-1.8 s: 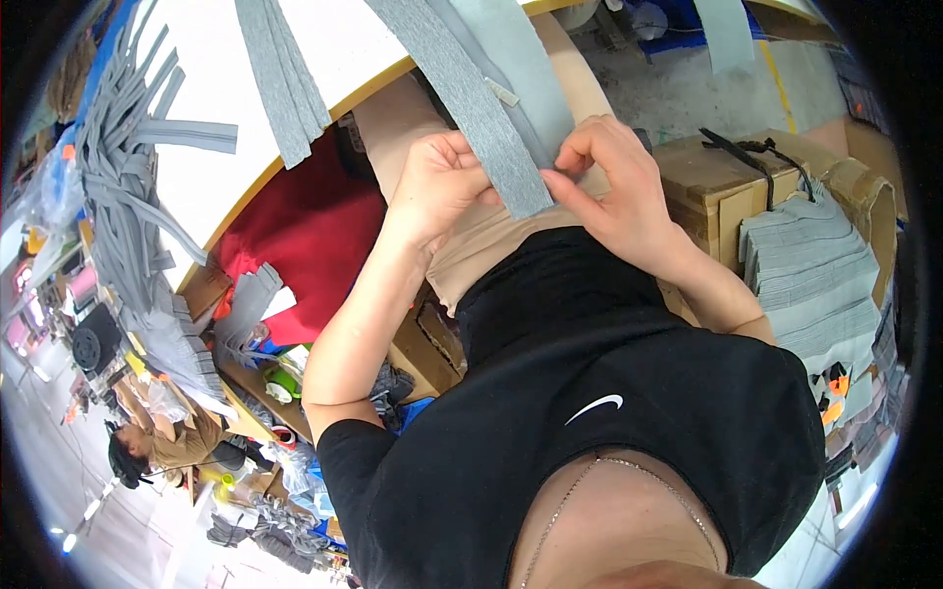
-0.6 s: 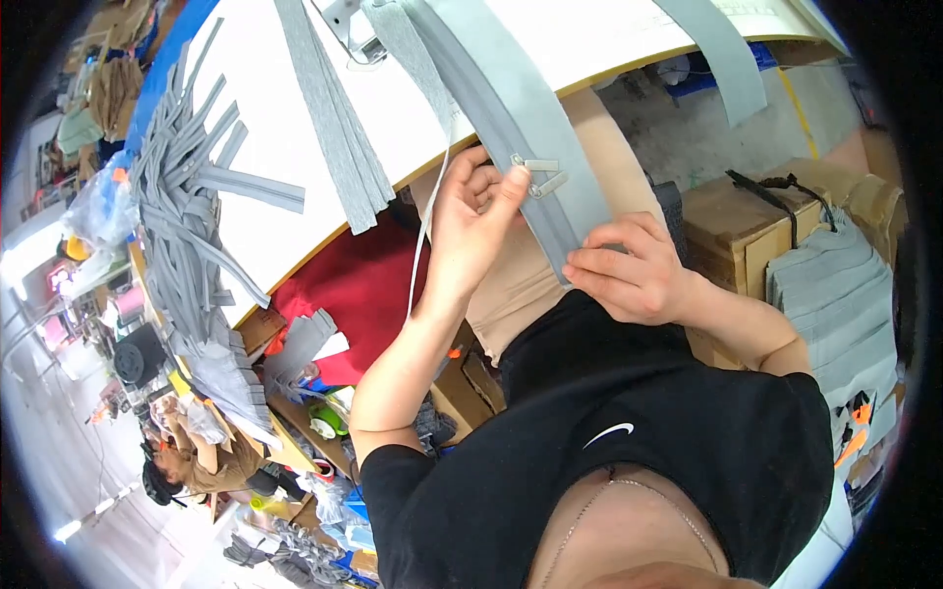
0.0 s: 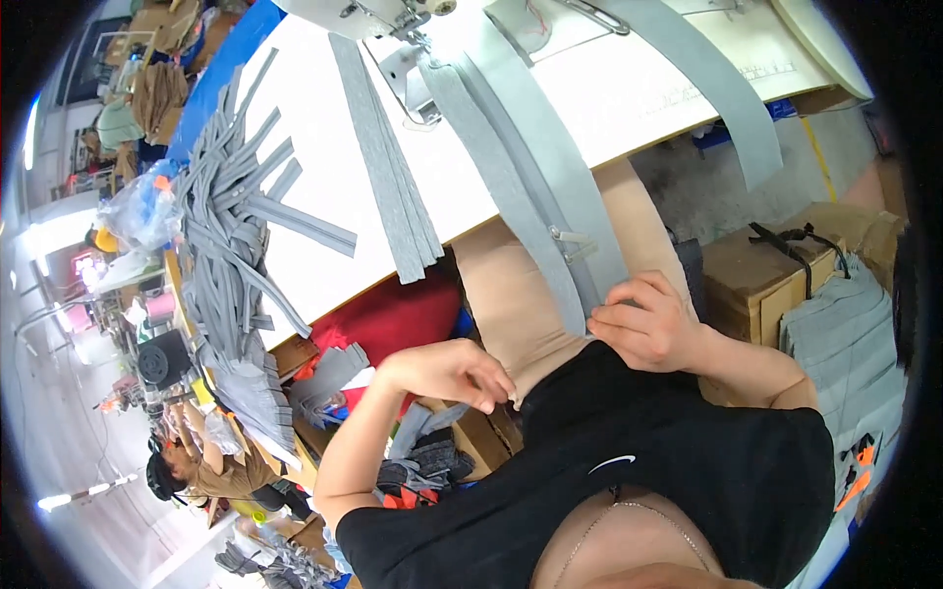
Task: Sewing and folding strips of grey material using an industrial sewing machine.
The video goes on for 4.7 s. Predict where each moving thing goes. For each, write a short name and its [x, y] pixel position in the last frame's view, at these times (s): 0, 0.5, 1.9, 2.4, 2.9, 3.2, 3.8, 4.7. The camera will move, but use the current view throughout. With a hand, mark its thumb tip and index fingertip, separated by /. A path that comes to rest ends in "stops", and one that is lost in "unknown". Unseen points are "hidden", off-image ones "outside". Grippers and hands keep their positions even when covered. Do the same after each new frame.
grey zipper panel with sewn fabric strips: [528, 169] [516, 159] [498, 118] [488, 90] [484, 83] [481, 80] [478, 77] [468, 59]
left hand: [496, 396]/[516, 370] [427, 116]/[430, 91] [438, 106]/[444, 84] [437, 105]/[443, 84] [437, 106]/[443, 82] [439, 106]/[445, 82] [445, 106]/[445, 85] [445, 98]/[447, 79]
right hand: [607, 330]/[599, 323] [599, 332]/[588, 325] [560, 255]/[548, 244] [530, 191]/[527, 180] [514, 163]/[515, 154] [500, 139]/[500, 129] [502, 128]/[493, 113] [486, 132]/[477, 86]

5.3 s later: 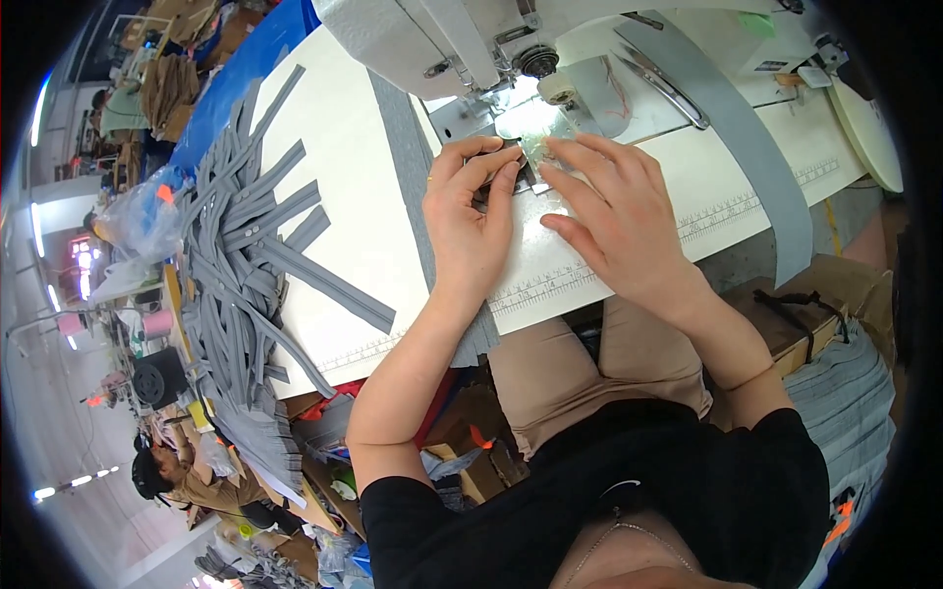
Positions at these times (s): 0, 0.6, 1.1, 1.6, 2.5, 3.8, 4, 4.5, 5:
grey zipper panel with sewn fabric strips: [519, 103] hidden hidden [386, 17] stops
wide light grey fabric strip: [746, 127] [739, 128] [730, 116] [728, 157] [717, 180] [720, 191] [724, 197] [723, 209] [719, 236]
left hand: [509, 168]/[514, 153] [502, 166]/[507, 152] [664, 272]/[674, 261] [719, 257]/[711, 233] [700, 257]/[695, 259] [702, 277]/[689, 272] [700, 273]/[693, 276] [697, 277]/[685, 278] [699, 290]/[689, 298]
right hand: [556, 219]/[556, 169] [770, 138]/[777, 141] [753, 150]/[769, 141] [764, 206]/[776, 183] [751, 217]/[738, 195] [759, 228]/[747, 215] [758, 228]/[749, 215] [745, 231]/[740, 244] [758, 249]/[735, 234]

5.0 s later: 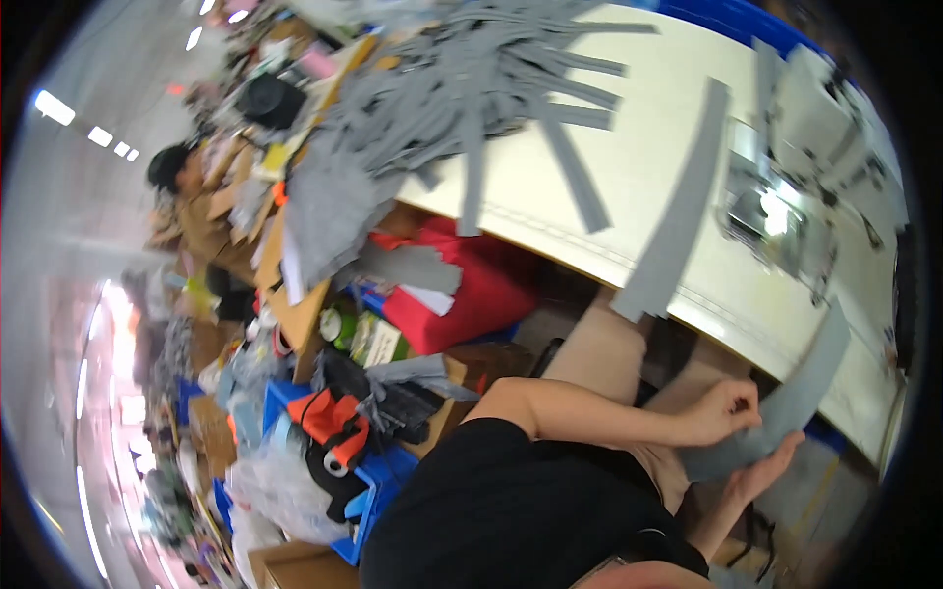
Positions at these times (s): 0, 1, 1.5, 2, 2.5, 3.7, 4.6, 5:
wide light grey fabric strip: [788, 405] [706, 467] [686, 460] [764, 431] [750, 369] [723, 376] [739, 343] [734, 338]
grey zipper: [557, 140] [557, 140] [557, 140] [557, 140] [557, 140] [557, 140] [556, 142] [506, 78]
left hand: [757, 423]/[748, 422] [701, 479]/[710, 470] [694, 466]/[697, 462] [755, 445]/[782, 418] [757, 318]/[765, 293] [699, 370]/[712, 356] [568, 167]/[559, 138] [462, 90]/[464, 74]
right hand: [797, 440]/[789, 420] [775, 418]/[773, 419] [826, 395]/[822, 384] [773, 438]/[764, 405] [699, 417]/[716, 399] [712, 404]/[714, 381] [761, 338]/[765, 336] [740, 352]/[748, 346]

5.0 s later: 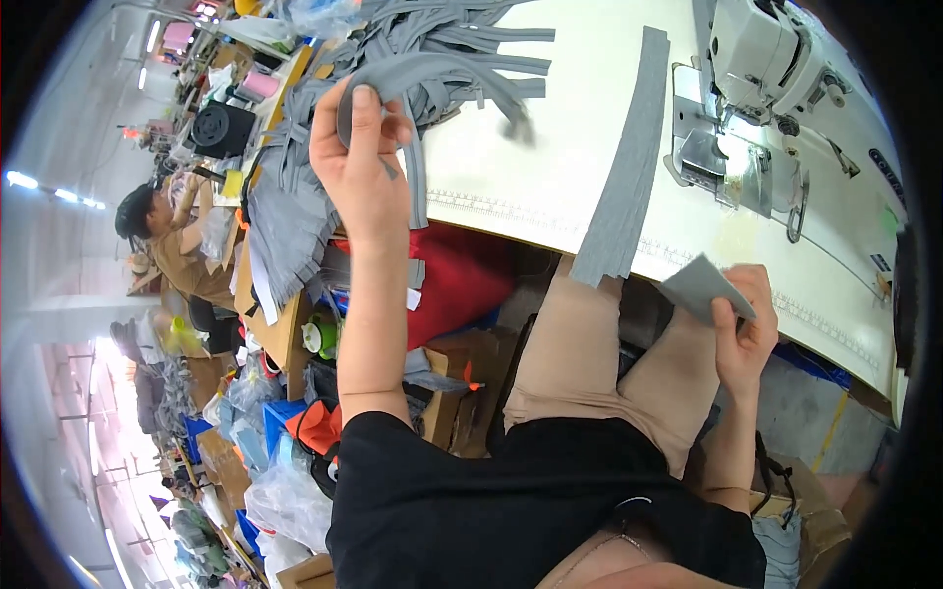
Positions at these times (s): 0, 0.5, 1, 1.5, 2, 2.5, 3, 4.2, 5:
wide light grey fabric strip: [704, 290] [615, 417] [766, 339] [800, 313] [770, 294] [762, 286] [796, 330] [771, 292] [748, 273]
grey zipper: [413, 71] [630, 318] [725, 339] [750, 314] [722, 309] [723, 301] [760, 310] [737, 281] [720, 264]
left hand: [369, 93]/[370, 76] [599, 274]/[615, 239] [707, 342]/[721, 309] [727, 280]/[727, 271] [713, 223]/[710, 218] [719, 237]/[722, 222] [741, 284]/[742, 264] [739, 253]/[734, 239] [712, 261]/[726, 236]
right hand: [713, 304]/[721, 296] [637, 424]/[640, 407] [745, 333]/[744, 324] [724, 314]/[761, 297] [684, 341]/[683, 334] [692, 332]/[699, 323] [773, 290]/[782, 281] [766, 223]/[770, 225] [727, 155]/[743, 151]

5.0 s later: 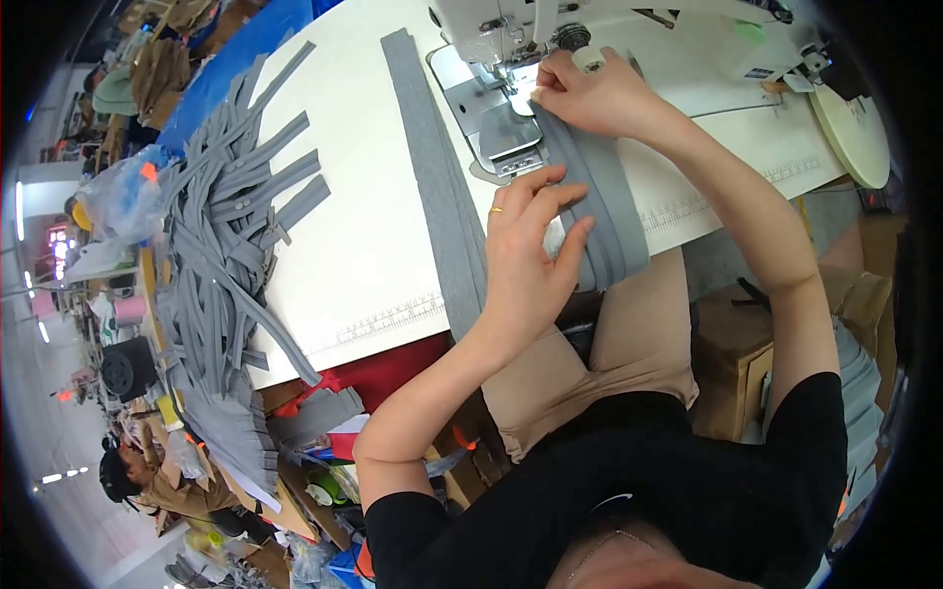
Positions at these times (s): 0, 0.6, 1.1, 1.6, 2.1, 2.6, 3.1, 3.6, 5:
wide light grey fabric strip: [623, 221] [620, 219] [617, 218] [621, 257] stops
grey zipper: [592, 221] [589, 221] [584, 222] [600, 254] stops
narrow heather grey fabric strip: [439, 184] [439, 184] [439, 184] [439, 184] [435, 196] [530, 281] [566, 252] [580, 279] [570, 225]
left hand: [581, 227]/[578, 194] [466, 97]/[457, 63] [454, 74]/[460, 49] [364, 176]/[347, 152] [413, 237]/[434, 252] [483, 189]/[511, 193] [539, 208]/[527, 209] [556, 207]/[557, 197] [526, 175]/[525, 135]
right hand: [533, 103]/[547, 85] [525, 82]/[539, 78] [520, 89]/[545, 74] [507, 327]/[485, 300] [500, 306]/[491, 297] [573, 368]/[588, 346] [578, 232]/[589, 215] [572, 229]/[573, 217] [546, 138]/[559, 130]

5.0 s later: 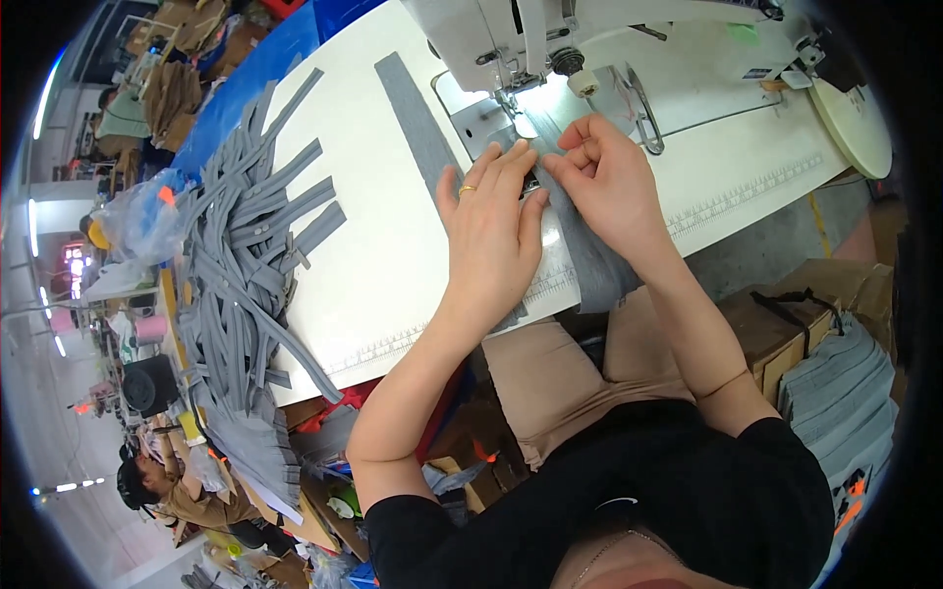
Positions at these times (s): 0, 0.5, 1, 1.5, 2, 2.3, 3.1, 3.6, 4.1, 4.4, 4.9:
wide light grey fabric strip: [626, 272] [626, 272] [626, 272] [626, 272] [626, 272] [626, 272] [619, 231] [628, 238] [628, 238] [641, 288] [650, 331]
grey zipper: [607, 272] [607, 272] [607, 272] [607, 272] [607, 272] [607, 272] [586, 238] [596, 270] [606, 271] [616, 296] [621, 319]
narrow heather grey fabric strip: [578, 243] [570, 237] [570, 231] [570, 230] [570, 237] [564, 243] [541, 270] [530, 292] [581, 276] [592, 302] [601, 336]
left hand: [533, 196]/[530, 157] [514, 176]/[519, 148] [500, 125]/[484, 112] [493, 124]/[479, 119] [498, 112]/[478, 113] [494, 118]/[473, 119] [527, 245]/[537, 240] [506, 324]/[525, 295] [602, 321]/[591, 295] [608, 348]/[615, 335] [620, 378]/[628, 368]
right hand: [552, 159]/[564, 150] [546, 156]/[570, 154] [551, 162]/[574, 156] [544, 154]/[571, 150] [542, 150]/[570, 150] [542, 148]/[567, 148] [611, 307]/[623, 294] [616, 333]/[619, 320] [619, 345]/[619, 321] [637, 377]/[639, 364] [638, 408]/[651, 402]

